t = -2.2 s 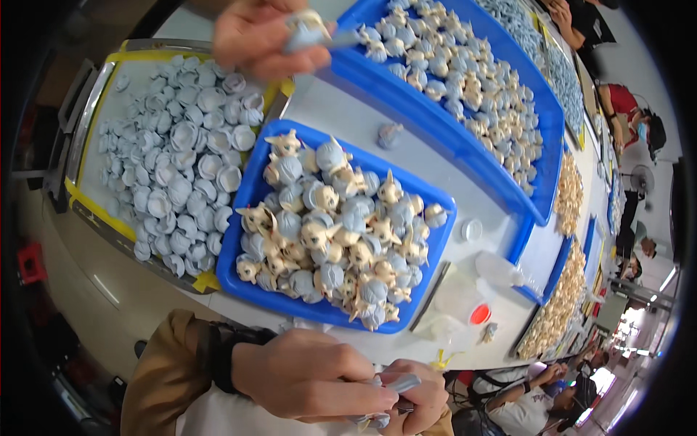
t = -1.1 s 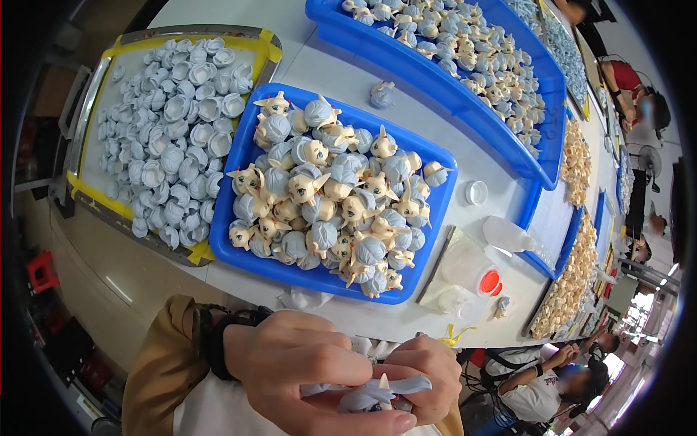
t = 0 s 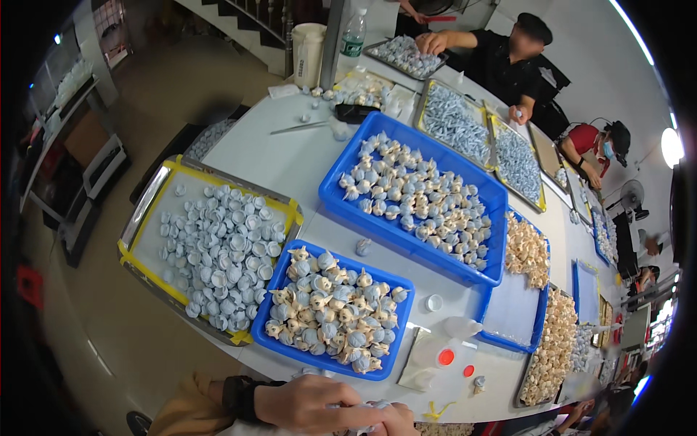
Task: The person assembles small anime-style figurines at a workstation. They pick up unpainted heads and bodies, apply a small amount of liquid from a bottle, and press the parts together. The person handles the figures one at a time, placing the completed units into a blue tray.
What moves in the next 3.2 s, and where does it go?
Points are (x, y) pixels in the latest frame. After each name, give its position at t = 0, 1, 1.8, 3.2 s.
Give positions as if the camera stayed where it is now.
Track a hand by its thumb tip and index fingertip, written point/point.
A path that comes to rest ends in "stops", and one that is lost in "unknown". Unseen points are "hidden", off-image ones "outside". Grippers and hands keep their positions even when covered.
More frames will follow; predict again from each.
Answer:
figurine head with blue pigtails: (370, 416) (329, 371) (331, 393) (345, 405)
left hand: (356, 424)/(379, 415) (307, 382)/(355, 345) (331, 428)/(360, 374) outside/(361, 401)

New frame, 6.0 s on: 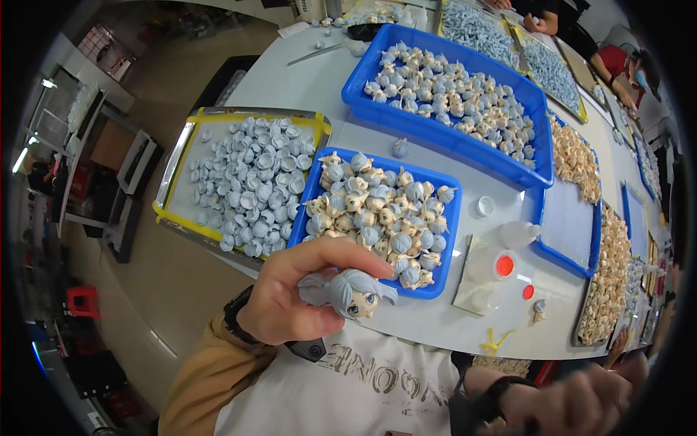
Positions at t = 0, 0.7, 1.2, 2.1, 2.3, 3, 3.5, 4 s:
figurine head with blue pigtails: (353, 294) (308, 320) (301, 319) (239, 124) (241, 94) (288, 58) (311, 43) (311, 43)
black utility knife: hidden (425, 352) (412, 317) (424, 320) (425, 317) (448, 316) stops
left hand: (334, 323)/(378, 269) (307, 334)/(349, 308) (282, 326)/(284, 287) (208, 133)/(219, 112) (224, 83)/(235, 81) (282, 51)/(282, 53) (296, 32)/(294, 29) (310, 125)/(328, 112)

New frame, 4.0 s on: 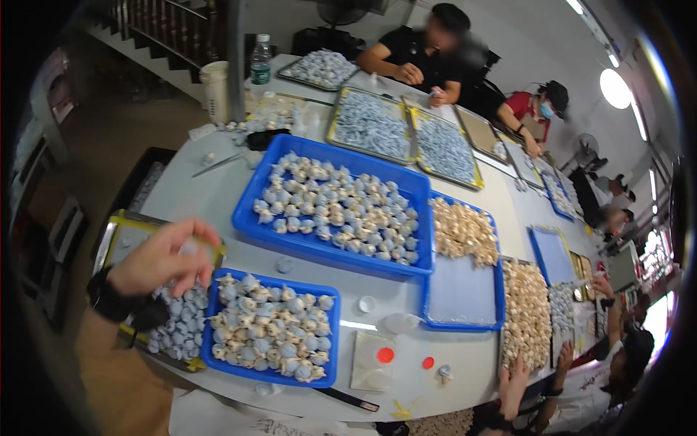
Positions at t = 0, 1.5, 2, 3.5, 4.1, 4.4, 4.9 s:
shallow blue tray partly filled with beige parts: (464, 265) (464, 265) (466, 254) (475, 243) (461, 236) (440, 224) (435, 219)
light blue hair shell: (190, 250) (260, 402) (261, 400) (351, 254) (407, 224) hidden hidden
left hand: (198, 266)/(213, 250) (258, 409)/(271, 396) (256, 404)/(272, 397) (372, 230)/(374, 255) (427, 198)/(421, 228) (398, 155)/(394, 189) (395, 165)/(389, 175)
right hand: (508, 373)/(519, 361) (474, 341)/(477, 341) (480, 314)/(473, 312) (475, 283)/(466, 262) (464, 293)/(448, 277) (507, 333)/(499, 329) (513, 385)/(517, 385)

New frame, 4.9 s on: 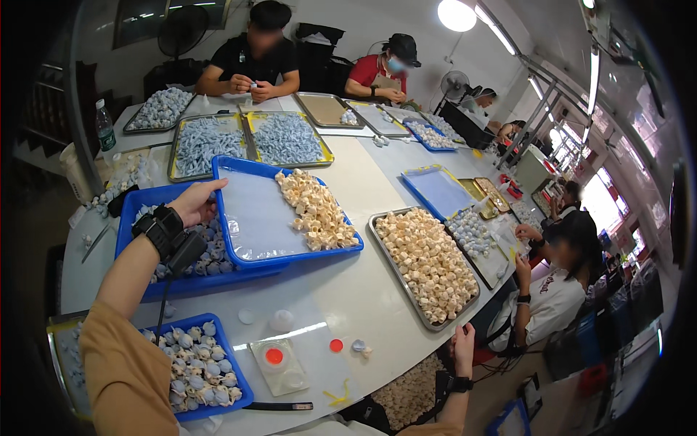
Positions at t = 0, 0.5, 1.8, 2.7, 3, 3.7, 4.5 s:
metal tray full of beige face parts: (425, 264) (425, 265) (424, 275) (418, 295) (409, 307) (398, 316) (398, 316)
light blue hair shell: hidden hidden outside (145, 430) (152, 432) (165, 433) outside
left hand: (226, 180)/(226, 191) (236, 203)/(230, 218) outside (149, 428)/(156, 426) outside/(160, 428) outside/(180, 434) outside
right hand: (459, 325)/(465, 322) (449, 318)/(453, 322) (483, 325)/(482, 323) (457, 356)/(452, 359) (431, 374)/(428, 380) (391, 393)/(399, 383) (354, 347)/(353, 341)

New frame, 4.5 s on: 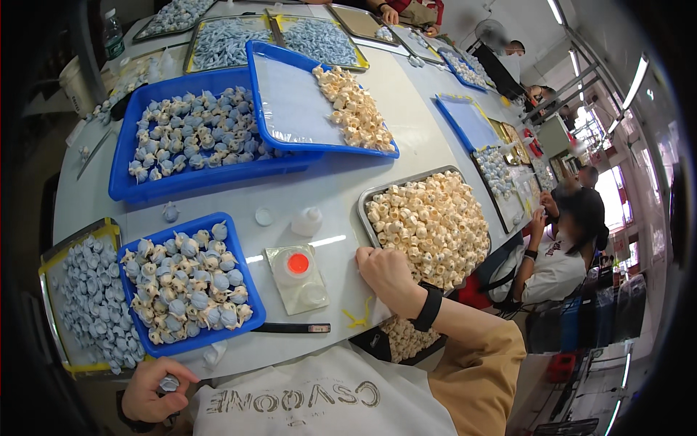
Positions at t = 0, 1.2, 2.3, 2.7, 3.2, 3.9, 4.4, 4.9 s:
metal tray full of beige face parts: (428, 231) (426, 241) (409, 244) stops
light blue hair shell: (169, 384) (167, 377) (241, 356) (263, 360) (271, 374) (273, 362) (251, 345) (255, 347)
beige face piece: hidden hidden (325, 346) (271, 365) (282, 367) (337, 317) (325, 295) (331, 298)
left hand: (187, 399)/(189, 377) (173, 386)/(183, 375) (238, 370)/(250, 346) (267, 378)/(276, 350) (274, 388)/(283, 366) (269, 374)/(279, 349) (244, 359)/(249, 333) (249, 360)/(253, 336)
right hand: (375, 265)/(375, 258) (463, 301)/(456, 296) (330, 365)/(332, 330) (268, 379)/(263, 352) (285, 378)/(278, 363) (333, 327)/(340, 306) (328, 302)/(330, 287) (332, 306)/(340, 294)

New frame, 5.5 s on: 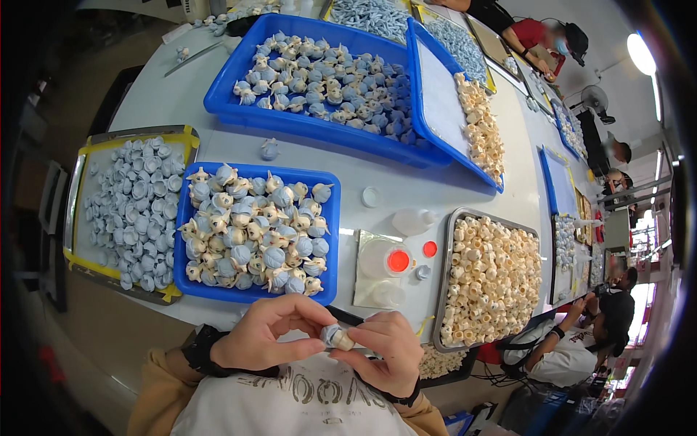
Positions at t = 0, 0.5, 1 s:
light blue hair shell: (331, 335) (321, 342) (306, 331)
left hand: (316, 347)/(329, 320) (326, 358)/(333, 332) (311, 358)/(317, 323)
right hand: (333, 354)/(353, 332) (320, 361)/(330, 335) (315, 351)/(313, 333)

